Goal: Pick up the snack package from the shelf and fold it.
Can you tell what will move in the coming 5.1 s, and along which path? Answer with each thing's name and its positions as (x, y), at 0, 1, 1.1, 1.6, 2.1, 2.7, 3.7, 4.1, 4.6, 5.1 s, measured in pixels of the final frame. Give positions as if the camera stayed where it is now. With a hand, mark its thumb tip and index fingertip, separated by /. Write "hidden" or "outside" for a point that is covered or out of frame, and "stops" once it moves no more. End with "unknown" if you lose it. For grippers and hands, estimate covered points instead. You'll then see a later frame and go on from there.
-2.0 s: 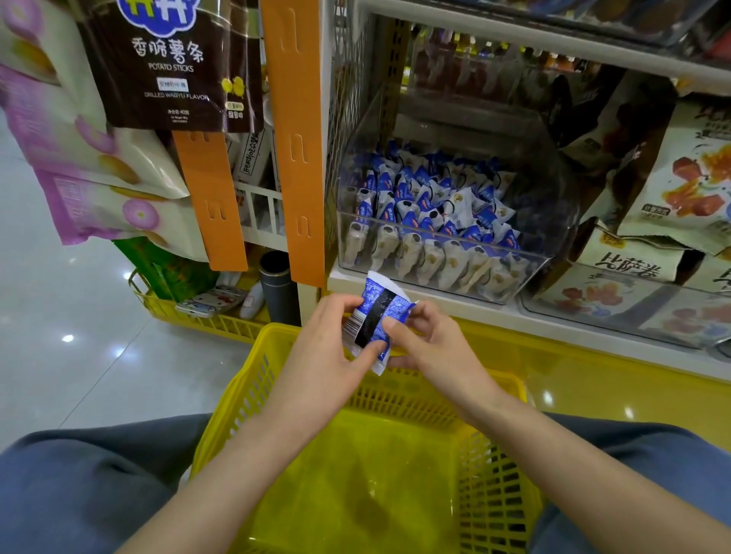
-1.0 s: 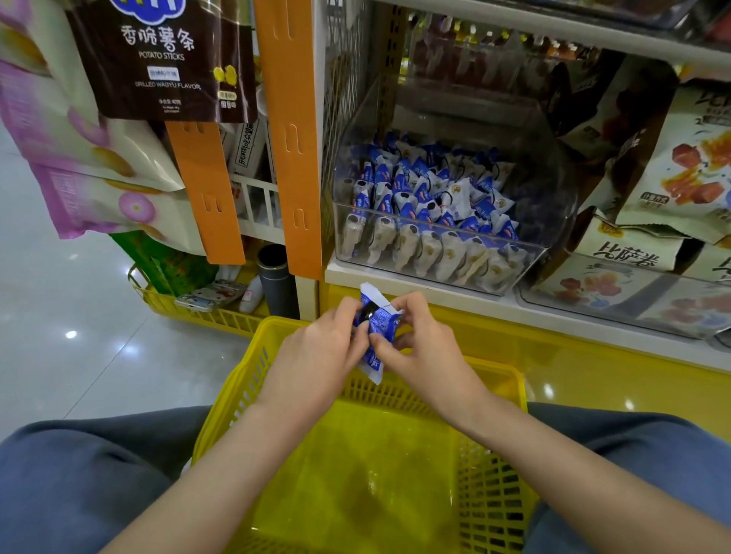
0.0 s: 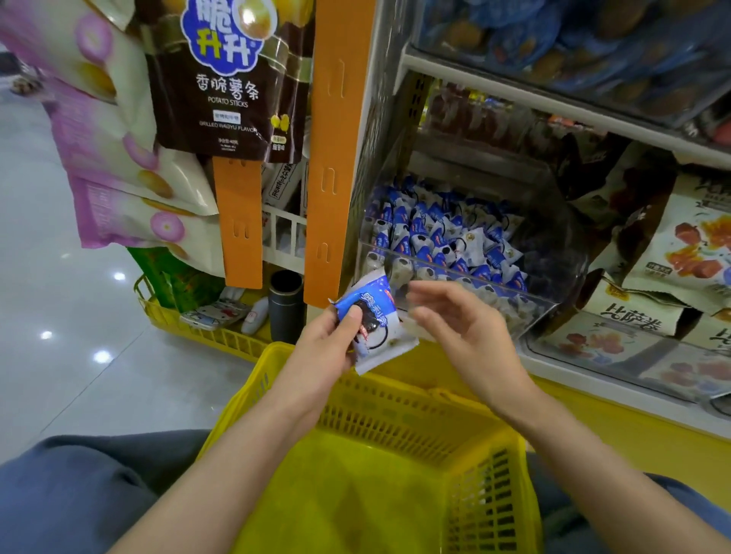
blue and white cookie packet: (375, 322) (357, 280) (360, 284) (375, 325) (444, 208) (412, 271) stops
blue and white cookie packet: (425, 271) (423, 243) (405, 285) (377, 348) (362, 306) (363, 302) (387, 372) (381, 391) (384, 338) (380, 388)
left hand: (361, 307)/(378, 307) (338, 270)/(362, 266) (340, 274)/(366, 267) (364, 301)/(393, 311) (352, 296)/(357, 289) (352, 285)/(357, 282) (384, 326)/(388, 340) (386, 339)/(393, 355) (357, 319)/(367, 321) (388, 345)/(393, 358)
right hand: (410, 311)/(407, 284) (440, 202)/(437, 205) (411, 249)/(410, 254) (380, 307)/(381, 318) (446, 194)/(452, 194) (397, 247)/(412, 258) (394, 340)/(397, 341) (390, 358)/(390, 357) (399, 365)/(400, 352) (393, 353)/(391, 353)

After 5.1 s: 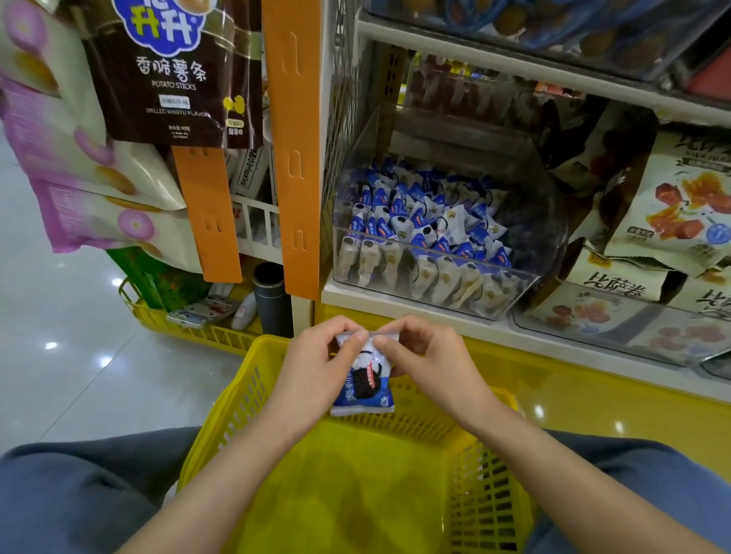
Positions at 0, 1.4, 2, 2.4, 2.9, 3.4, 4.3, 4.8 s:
blue and white cookie packet: (364, 374) (369, 331) (370, 342) (367, 362) (382, 354) (364, 344) (333, 284) (326, 280)
blue and white cookie packet: (423, 271) (423, 271) (423, 271) (423, 271) (423, 271) (423, 271) (423, 271) (427, 218)
left hand: (368, 330)/(373, 343) (349, 321)/(352, 308) (355, 344)/(368, 312) (358, 335)/(369, 327) (376, 336)/(391, 339) (339, 311)/(359, 314) (339, 281)/(340, 270) (336, 281)/(326, 262)
right hand: (373, 337)/(371, 338) (377, 332)/(368, 332) (367, 345)/(376, 324) (360, 350)/(369, 326) (353, 364)/(377, 319) (353, 354)/(362, 322) (409, 226)/(414, 225) (431, 182)/(435, 186)

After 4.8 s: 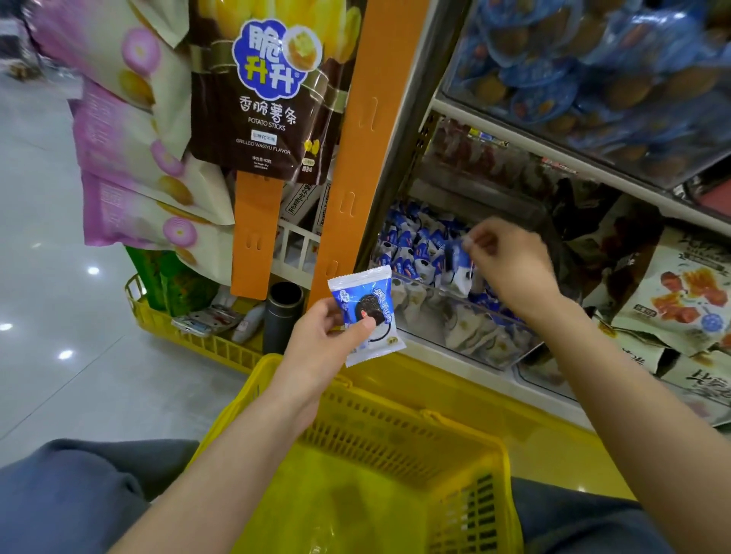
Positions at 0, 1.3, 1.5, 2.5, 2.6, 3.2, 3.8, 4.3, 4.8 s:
blue and white cookie packet: (367, 314) (461, 259) (441, 281) (433, 309) stops
blue and white cookie packet: (458, 268) (367, 344) (362, 340) (384, 377) (386, 384) (393, 424) (397, 374) (380, 425) (387, 417)
left hand: (374, 316)/(361, 296) (378, 328)/(366, 315) (373, 322)/(362, 310) (388, 350)/(385, 344) (389, 366)/(392, 353) (391, 366)/(386, 391) (378, 360)/(380, 365) (389, 377)/(389, 387) (391, 373)/(390, 389)
right hand: (464, 237)/(466, 240) (462, 242)/(469, 260) (434, 272)/(455, 276) (394, 341)/(386, 349) (397, 349)/(394, 361) (392, 387)/(394, 386) (413, 381)/(413, 374) (383, 386)/(384, 387) (391, 388)/(393, 386)

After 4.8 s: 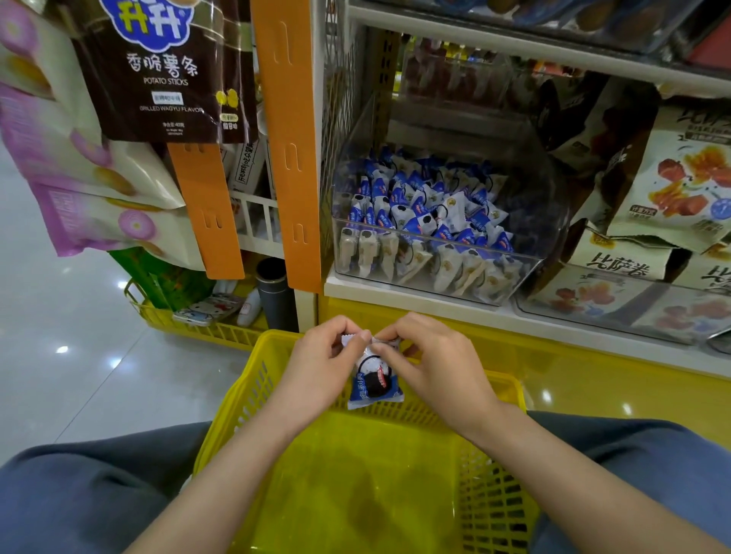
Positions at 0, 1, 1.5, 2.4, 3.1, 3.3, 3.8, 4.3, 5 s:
blue and white cookie packet: (371, 372) (371, 331) (385, 335) (371, 356) (377, 344) (369, 353) (381, 330) (369, 331) (378, 366)
left hand: (371, 329)/(370, 344) (352, 320)/(368, 305) (381, 341)/(379, 317) (363, 329)/(363, 333) (362, 318)/(373, 326) (361, 316)/(365, 333) (388, 334)/(382, 327) (339, 307)/(354, 309) (373, 330)/(379, 341)
right hand: (370, 343)/(373, 341) (385, 326)/(369, 328) (381, 329)/(387, 327) (357, 356)/(364, 336) (349, 374)/(375, 322) (374, 329)/(369, 319) (406, 306)/(403, 313) (377, 360)/(379, 334) (378, 345)/(382, 343)

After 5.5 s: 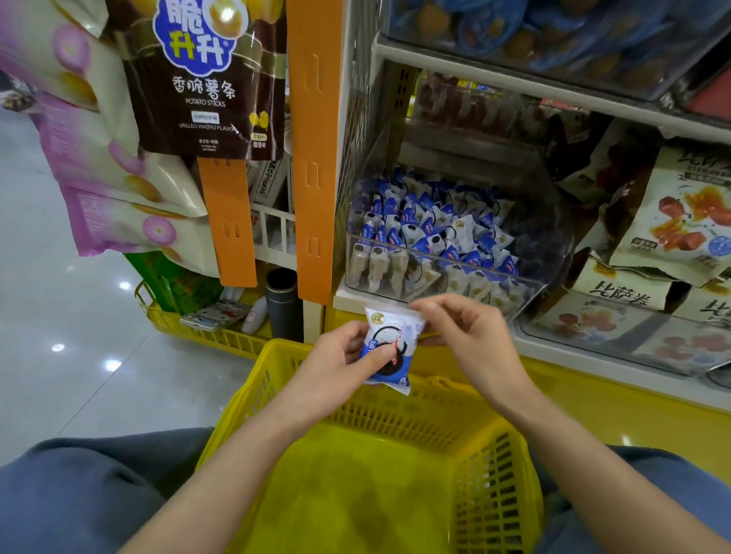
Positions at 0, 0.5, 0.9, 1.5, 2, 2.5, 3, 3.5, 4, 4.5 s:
blue and white cookie packet: (391, 346) (364, 302) (360, 292) (364, 295) (380, 310) (467, 231) (450, 268) (448, 262) (441, 279) (441, 280)
blue and white cookie packet: (455, 281) (455, 281) (462, 241) (376, 319) (336, 308) (347, 303) (352, 298) (350, 299) (350, 300) (371, 330)
left hand: (393, 346)/(394, 328) (364, 294)/(363, 280) (357, 286)/(352, 270) (350, 291)/(365, 294) (369, 306)/(359, 294) (342, 289)/(349, 282) (346, 283)/(350, 278) (346, 284)/(350, 280) (345, 285)/(350, 281) (373, 317)/(378, 301)
right hand: (418, 304)/(405, 305) (440, 247)/(449, 252) (468, 211)/(472, 211) (392, 279)/(393, 282) (382, 300)/(386, 306) (466, 219)/(476, 224) (432, 253)/(437, 243) (447, 244)/(449, 248) (426, 251)/(430, 256) (380, 300)/(376, 298)

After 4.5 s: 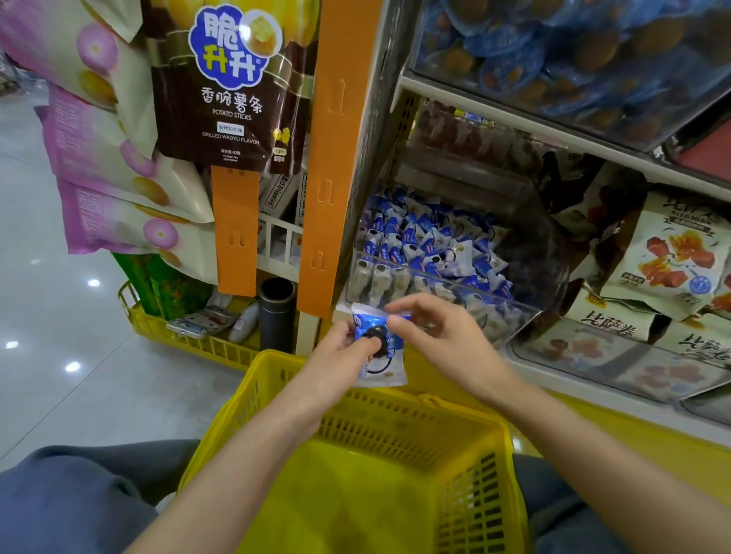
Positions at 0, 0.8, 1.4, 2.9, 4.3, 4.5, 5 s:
blue and white cookie packet: (378, 346) (379, 394) (377, 355) (378, 346) (390, 372) (386, 372) (377, 384)
left hand: (378, 333)/(382, 317) (381, 345)/(383, 362) (358, 333)/(367, 343) (362, 333)/(381, 334) (373, 365)/(378, 338) (368, 360)/(373, 340) (362, 358)/(372, 354)
right hand: (387, 317)/(382, 314) (383, 359)/(385, 360) (379, 394)/(385, 353) (393, 349)/(392, 338) (375, 372)/(390, 363) (369, 378)/(389, 363) (362, 395)/(378, 369)

